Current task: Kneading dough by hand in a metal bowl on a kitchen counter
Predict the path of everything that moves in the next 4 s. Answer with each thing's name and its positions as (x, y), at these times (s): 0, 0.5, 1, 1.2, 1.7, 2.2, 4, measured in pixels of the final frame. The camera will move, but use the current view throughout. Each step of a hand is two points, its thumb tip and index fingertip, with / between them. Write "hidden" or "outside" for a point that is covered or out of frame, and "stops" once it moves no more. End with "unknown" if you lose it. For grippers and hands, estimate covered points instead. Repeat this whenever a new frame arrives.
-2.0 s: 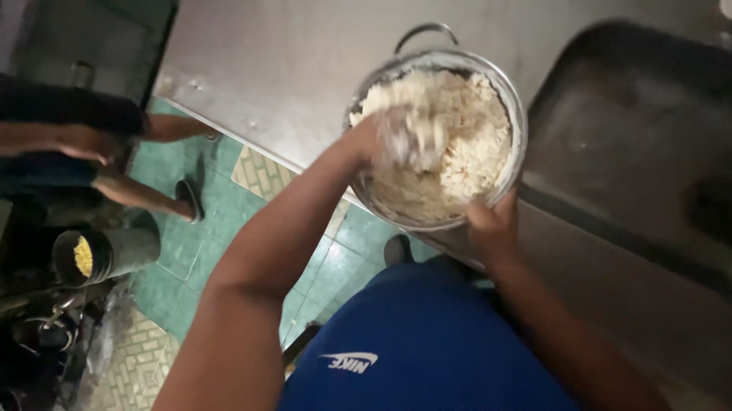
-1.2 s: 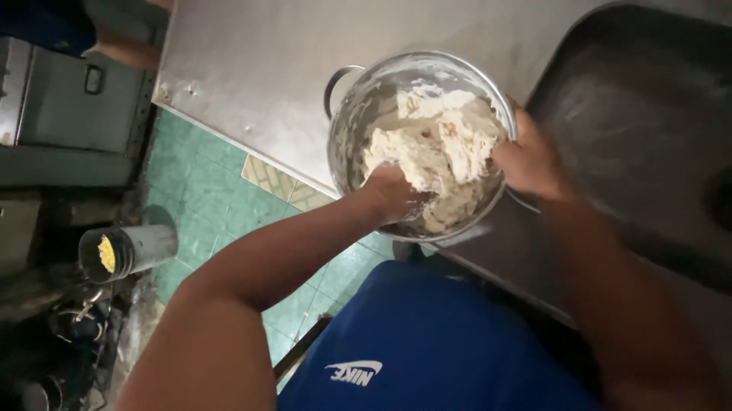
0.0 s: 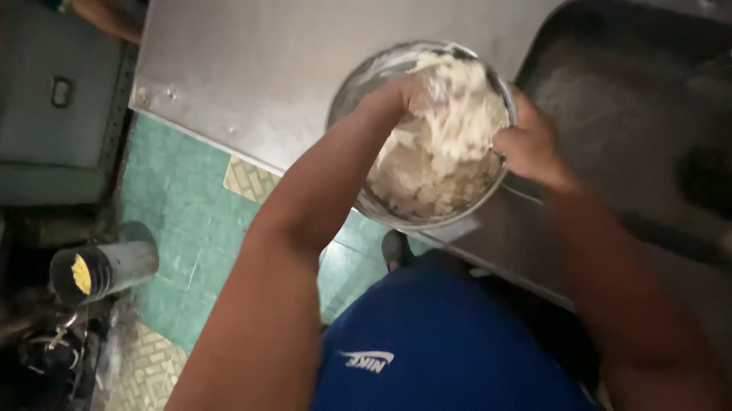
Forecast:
metal bowl with handles: (421, 135) (413, 143) (422, 139) (429, 142) (434, 139) (422, 153) (418, 122)
lump of white dough: (440, 135) (424, 152) (432, 137) (433, 138) (440, 139) (427, 155) (422, 119)
left hand: (451, 114)/(445, 116) (408, 183)/(397, 182) (400, 155)/(418, 145) (400, 149)/(412, 132) (438, 121)/(442, 115) (423, 165)/(421, 163) (389, 156)/(385, 157)
right hand: (488, 133)/(493, 83) (476, 121)/(468, 86) (498, 93)/(528, 40) (471, 189)/(505, 153) (494, 131)/(492, 82) (480, 138)/(466, 87) (725, 98)/(724, 62)

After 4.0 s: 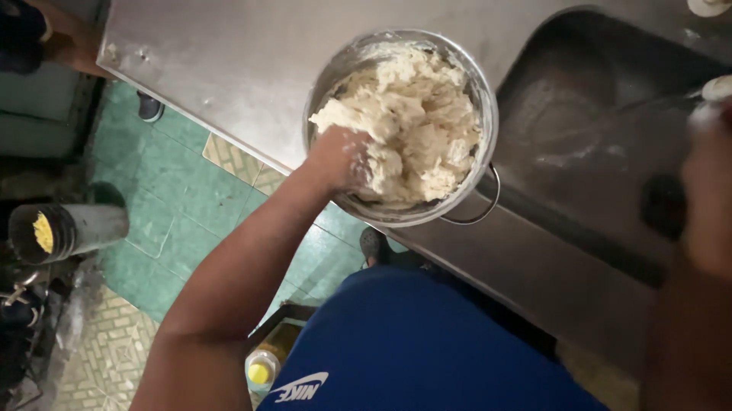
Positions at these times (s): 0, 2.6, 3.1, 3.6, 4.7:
metal bowl with handles: (401, 128) (422, 123) (188, 183) (49, 219) outside
lump of white dough: (406, 126) (438, 117) (211, 149) (28, 248) outside
left hand: (369, 159)/(364, 159) (370, 147)/(371, 135) (232, 166)/(240, 147) (38, 249)/(34, 246) outside
right hand: (698, 141)/(702, 106) (407, 139)/(398, 131) unknown

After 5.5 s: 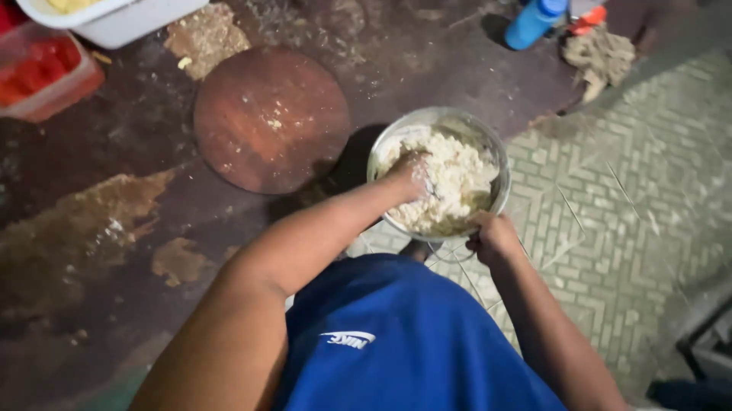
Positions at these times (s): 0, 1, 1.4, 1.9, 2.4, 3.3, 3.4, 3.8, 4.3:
metal bowl with handles: (438, 174) (443, 85) (438, 82) (444, 70) (447, 62) (442, 88) (442, 90) (424, 70) (437, 65)
lump of white dough: (440, 177) (417, 125) (431, 110) (402, 123) (405, 112) (410, 145) (412, 143) (403, 100) (400, 113)
left hand: (446, 176)/(446, 170) (403, 91)/(388, 94) (442, 126)/(429, 139) (417, 122)/(406, 129) (379, 132)/(378, 135) (423, 173)/(415, 176) (430, 159)/(419, 164) (412, 109)/(404, 114) (387, 107)/(365, 106)
right hand: (472, 219)/(470, 222) (492, 51)/(481, 48) (474, 41)/(461, 39) (477, 36)/(463, 34) (495, 57)/(512, 12) (466, 51)/(448, 20) (464, 55)/(444, 24) (452, 25)/(438, 4) (485, 72)/(475, 41)

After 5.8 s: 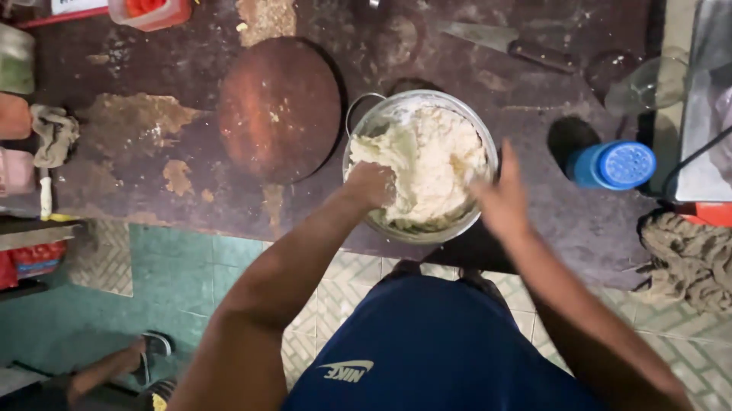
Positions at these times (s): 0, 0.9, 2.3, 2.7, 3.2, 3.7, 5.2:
metal bowl with handles: (421, 166) (417, 175) (423, 157) (415, 169) (428, 140) (428, 156) (423, 164)
lump of white dough: (421, 166) (420, 185) (432, 165) (421, 186) (435, 147) (437, 162) (432, 163)
left hand: (395, 186)/(389, 179) (425, 227)/(410, 220) (433, 143)/(427, 140) (427, 203)/(409, 193) (436, 169)/(428, 167) (413, 117)/(426, 129) (400, 118)/(412, 144)
right hand: (470, 177)/(502, 137) (475, 182)/(479, 158) (483, 163)/(490, 121) (478, 157)/(475, 139) (491, 128)/(502, 109) (468, 192)/(487, 146) (481, 195)/(493, 166)

